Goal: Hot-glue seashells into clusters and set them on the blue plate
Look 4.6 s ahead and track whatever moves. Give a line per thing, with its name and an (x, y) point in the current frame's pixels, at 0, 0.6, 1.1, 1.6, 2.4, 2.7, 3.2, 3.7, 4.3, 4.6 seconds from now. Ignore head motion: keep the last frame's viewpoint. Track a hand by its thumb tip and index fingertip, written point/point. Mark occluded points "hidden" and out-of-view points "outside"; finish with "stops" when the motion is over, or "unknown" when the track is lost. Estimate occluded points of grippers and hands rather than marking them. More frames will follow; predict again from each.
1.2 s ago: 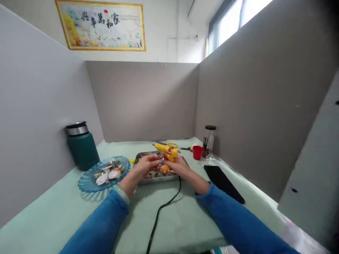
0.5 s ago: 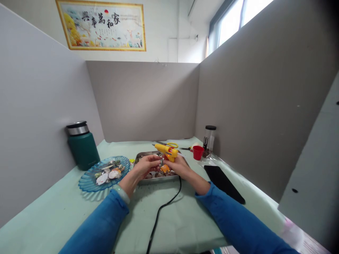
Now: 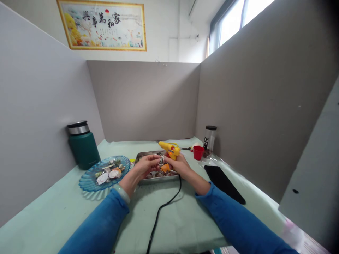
left hand: (163, 160)/(161, 159) (164, 162)/(163, 160) (126, 161)/(126, 159) (148, 174)/(152, 171) (152, 172)/(156, 171) (147, 168)/(151, 168) (146, 168)/(149, 167) (149, 166)/(150, 165) (157, 161)/(155, 159) (154, 162)/(155, 161)

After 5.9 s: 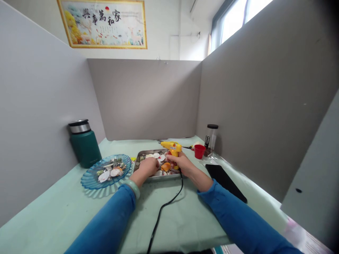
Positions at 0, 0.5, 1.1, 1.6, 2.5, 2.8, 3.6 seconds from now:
yellow hot glue gun: (174, 148) (174, 148) (171, 149) (170, 149) (170, 156) (167, 163) (168, 165)
small brownish seashell: hidden hidden (163, 161) (164, 160) (151, 152) (152, 153) (155, 154)
left hand: (156, 168)/(157, 168) (153, 166)/(157, 165) (165, 165)/(161, 162) (167, 161)/(164, 162) (154, 152)/(152, 152) (155, 153)/(153, 153) (157, 155)/(155, 155)
right hand: (165, 156)/(167, 156) (166, 156)/(167, 156) (164, 159)/(165, 157) (164, 160)/(165, 157) (168, 162)/(171, 158) (167, 169)/(170, 163) (182, 142)/(185, 141)

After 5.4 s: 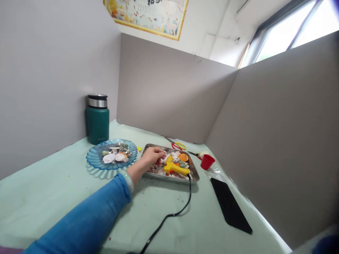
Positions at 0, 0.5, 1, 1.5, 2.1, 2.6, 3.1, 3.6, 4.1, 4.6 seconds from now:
yellow hot glue gun: (174, 167) (174, 167) (174, 167) (173, 164) (186, 152) (183, 146) (183, 147) (184, 147) (184, 147) (180, 152)
small brownish seashell: (165, 153) (164, 153) (166, 153) (165, 151) (166, 151) (173, 153) (170, 154) (172, 155) (167, 153) (161, 147)
left hand: (167, 153)/(165, 155) (167, 154)/(165, 155) (168, 153)/(165, 152) (167, 150)/(165, 150) (169, 152)/(167, 152) (175, 153)/(170, 155) (173, 155)/(168, 156) (175, 157)/(171, 156) (171, 153)/(167, 153) (163, 148)/(161, 147)

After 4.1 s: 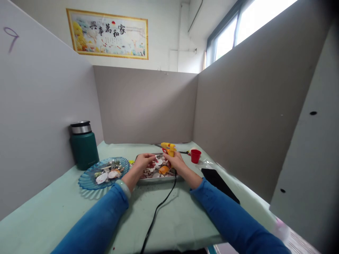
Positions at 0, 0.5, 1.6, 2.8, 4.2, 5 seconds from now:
yellow hot glue gun: (169, 148) (165, 153) stops
small brownish seashell: (156, 157) (150, 153) stops
left hand: (158, 156)/(155, 157) (151, 154)/(149, 154) stops
right hand: (163, 154)/(165, 154) (159, 159)/(166, 167) (159, 159)/(165, 168) (158, 161)/(164, 168) stops

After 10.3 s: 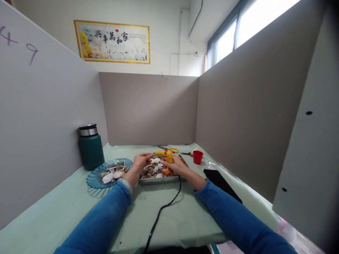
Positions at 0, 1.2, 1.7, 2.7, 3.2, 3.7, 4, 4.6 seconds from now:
yellow hot glue gun: (166, 155) (165, 156) (165, 156) (170, 153) (170, 152) stops
small brownish seashell: (153, 155) (152, 154) (152, 154) (155, 156) (164, 161) hidden hidden hidden
flat white seashell: hidden hidden hidden (159, 175) (159, 175) (159, 175) (159, 175) (163, 163)
left hand: (154, 156)/(151, 155) (153, 155)/(151, 154) (153, 156)/(151, 155) (157, 157)/(154, 155) (164, 163)/(163, 162) (159, 163)/(159, 161) (156, 172)/(157, 170) (163, 163)/(161, 161)
right hand: (161, 162)/(165, 166) (161, 162)/(165, 166) (161, 162)/(165, 167) (164, 158)/(167, 163) (164, 162)/(165, 159) (166, 160)/(168, 157) stops

